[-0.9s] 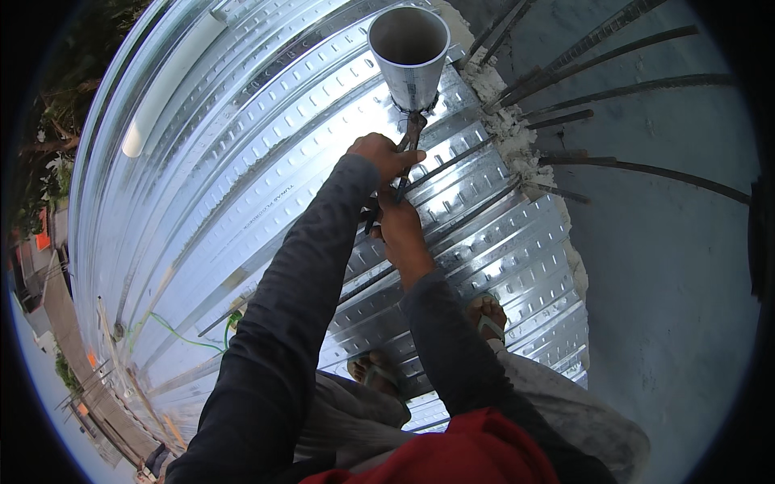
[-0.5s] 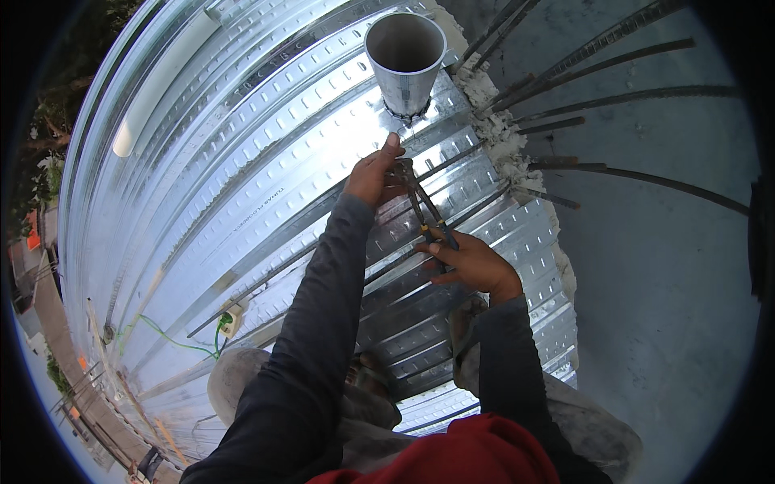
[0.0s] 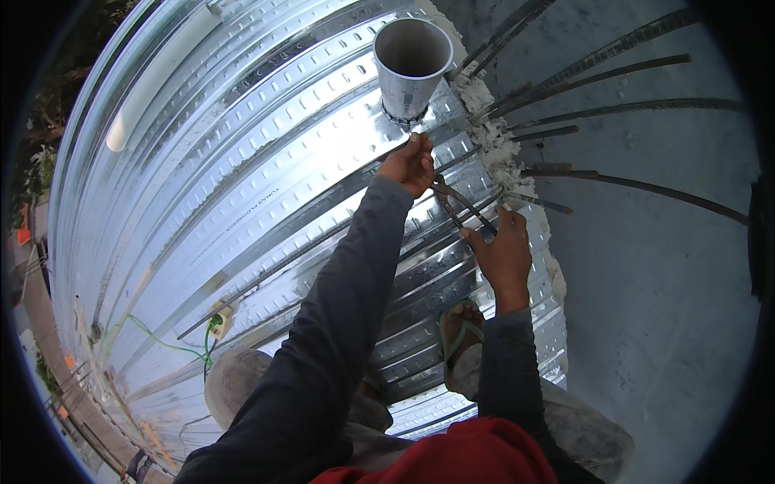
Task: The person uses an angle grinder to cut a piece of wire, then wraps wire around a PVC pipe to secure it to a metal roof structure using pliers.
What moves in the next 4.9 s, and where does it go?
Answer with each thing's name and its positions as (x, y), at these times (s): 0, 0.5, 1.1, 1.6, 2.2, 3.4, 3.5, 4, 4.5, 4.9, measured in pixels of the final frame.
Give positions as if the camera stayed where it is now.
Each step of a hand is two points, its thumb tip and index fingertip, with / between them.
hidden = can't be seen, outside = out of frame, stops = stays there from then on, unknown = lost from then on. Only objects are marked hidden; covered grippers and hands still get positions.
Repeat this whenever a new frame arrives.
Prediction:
long-handled metal pliers: (465, 212) (461, 215) (461, 215) (461, 215) (461, 215) (461, 215) (461, 215) (451, 157) (479, 136) (524, 376)
left hand: (420, 134)/(429, 137) (384, 287)/(383, 258) (415, 408)/(430, 371) (417, 402)/(430, 365) (438, 420)/(433, 403) (353, 334)/(348, 290) (329, 326)/(321, 291) (369, 124)/(334, 44) (436, 109)/(384, 39) (459, 103)/(394, 46)
right hand: (471, 229)/(497, 210) (408, 141)/(428, 140) (406, 134)/(414, 130) (432, 116)/(445, 119) (442, 113)/(453, 114) (463, 266)/(493, 214) (447, 259)/(475, 208) (444, 185)/(451, 172) (461, 163)/(466, 151) (533, 411)/(538, 376)

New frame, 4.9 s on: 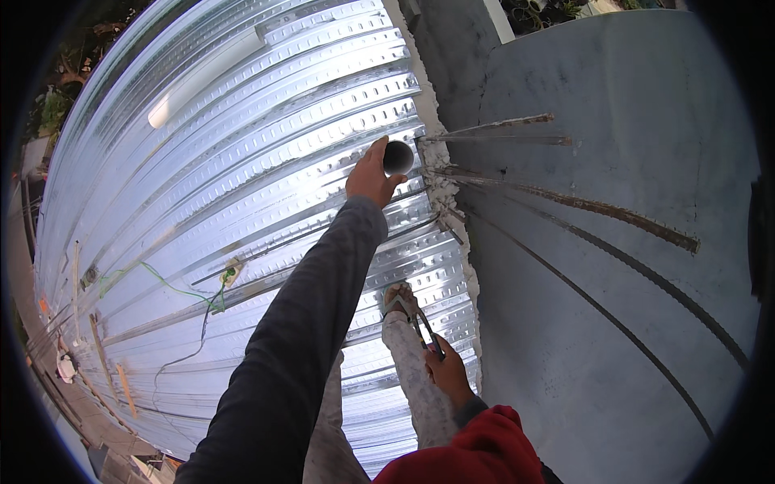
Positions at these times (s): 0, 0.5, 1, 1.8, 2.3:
long-handled metal pliers: (424, 329) (457, 355) (444, 383) (355, 291) (210, 99)
left hand: (406, 178)/(380, 136) (302, 439)/(287, 420) (312, 483)/(295, 452) outside (42, 316)/(49, 290)
right hand: (426, 350)/(434, 332) (462, 372)/(473, 369) (442, 416)/(464, 401) (391, 419)/(411, 411) (168, 208)/(197, 226)

